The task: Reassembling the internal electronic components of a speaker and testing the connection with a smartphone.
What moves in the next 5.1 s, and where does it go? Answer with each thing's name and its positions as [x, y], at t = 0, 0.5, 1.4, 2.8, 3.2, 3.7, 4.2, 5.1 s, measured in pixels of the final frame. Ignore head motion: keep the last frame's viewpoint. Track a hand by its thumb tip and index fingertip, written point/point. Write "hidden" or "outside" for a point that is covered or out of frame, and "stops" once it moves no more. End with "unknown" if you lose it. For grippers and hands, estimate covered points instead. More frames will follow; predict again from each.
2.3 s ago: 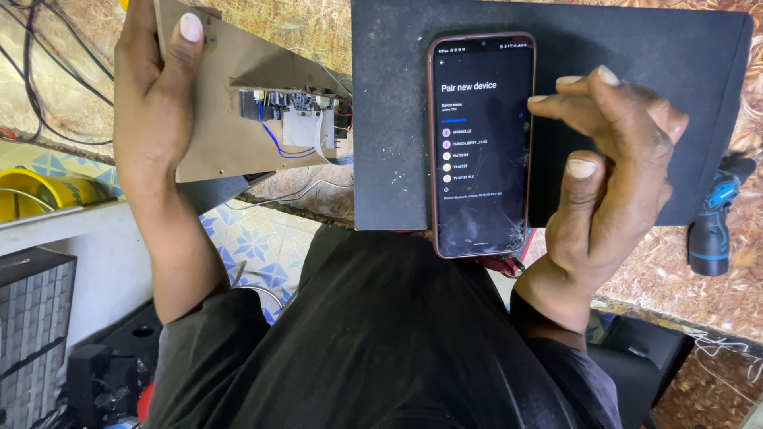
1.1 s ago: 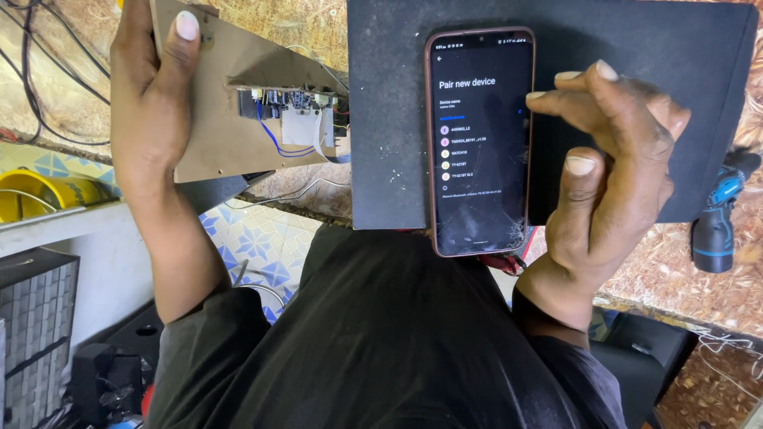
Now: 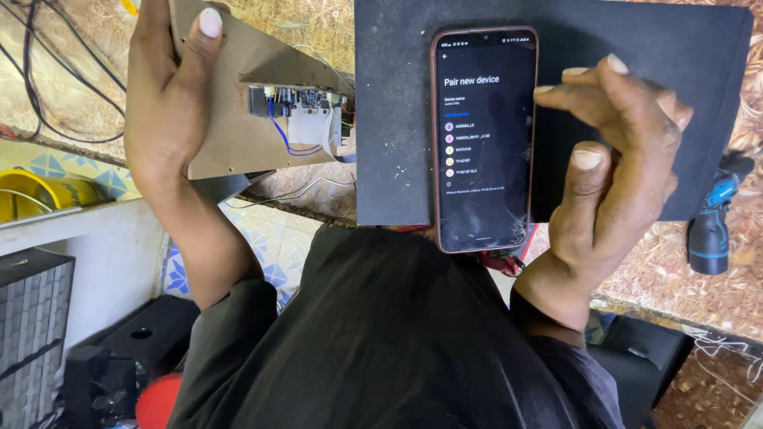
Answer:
right hand: [595, 157]/[608, 67] [584, 187]/[598, 61] [592, 217]/[530, 29] [603, 196]/[580, 54] [625, 198]/[592, 66] [637, 190]/[595, 83] [602, 190]/[530, 131] [598, 192]/[522, 132]

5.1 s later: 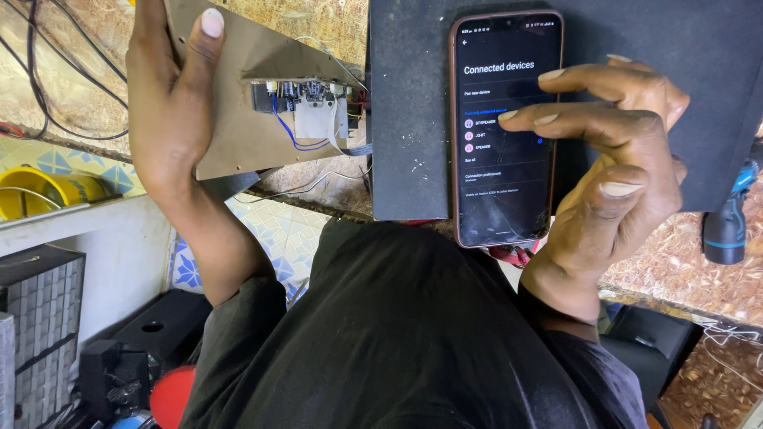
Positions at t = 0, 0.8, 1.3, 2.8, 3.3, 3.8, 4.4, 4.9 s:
right hand: [631, 186]/[542, 123] [612, 205]/[532, 157] [705, 193]/[591, 144] [717, 195]/[584, 142] [716, 192]/[586, 141] [715, 191]/[582, 140] [716, 190]/[585, 141] [703, 194]/[585, 141]

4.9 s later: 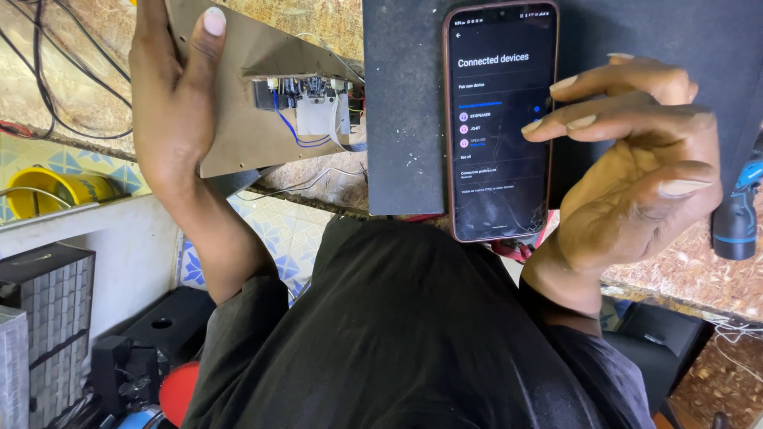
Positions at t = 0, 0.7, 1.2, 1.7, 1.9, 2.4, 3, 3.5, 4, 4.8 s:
brown fibreboard speaker panel with circuit board: [267, 92] [265, 93] [250, 99] [220, 114] [221, 102] [228, 82] [235, 81] [237, 80] [231, 83] [255, 98]
left hand: [213, 5]/outside [209, 8]/outside [201, 20]/outside [186, 42]/outside [191, 35]/outside [183, 26]/outside [203, 22]/outside [207, 25]/outside [205, 24]/outside [225, 40]/outside

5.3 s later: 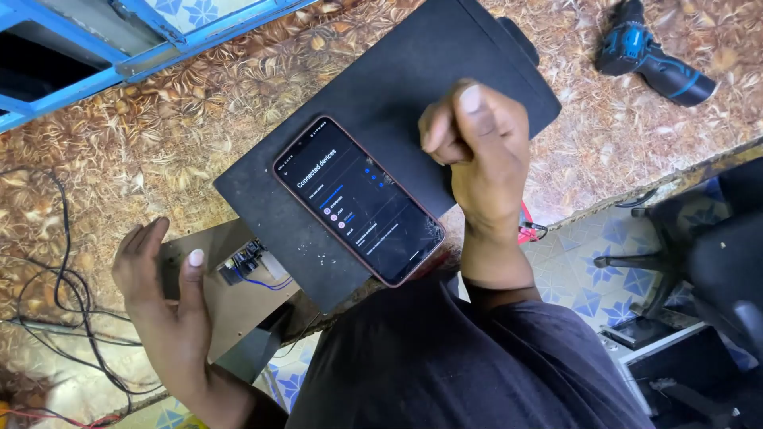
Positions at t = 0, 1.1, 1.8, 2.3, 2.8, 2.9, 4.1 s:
brown fibreboard speaker panel with circuit board: [229, 276] [230, 277] [233, 275] [230, 277] [225, 275] [223, 277] [213, 281]
right hand: [472, 96]/[432, 140] [454, 101]/[421, 143] [453, 99]/[423, 142] [455, 94]/[426, 136] [454, 90]/[429, 132] [454, 89]/[433, 132] [447, 90]/[434, 127]

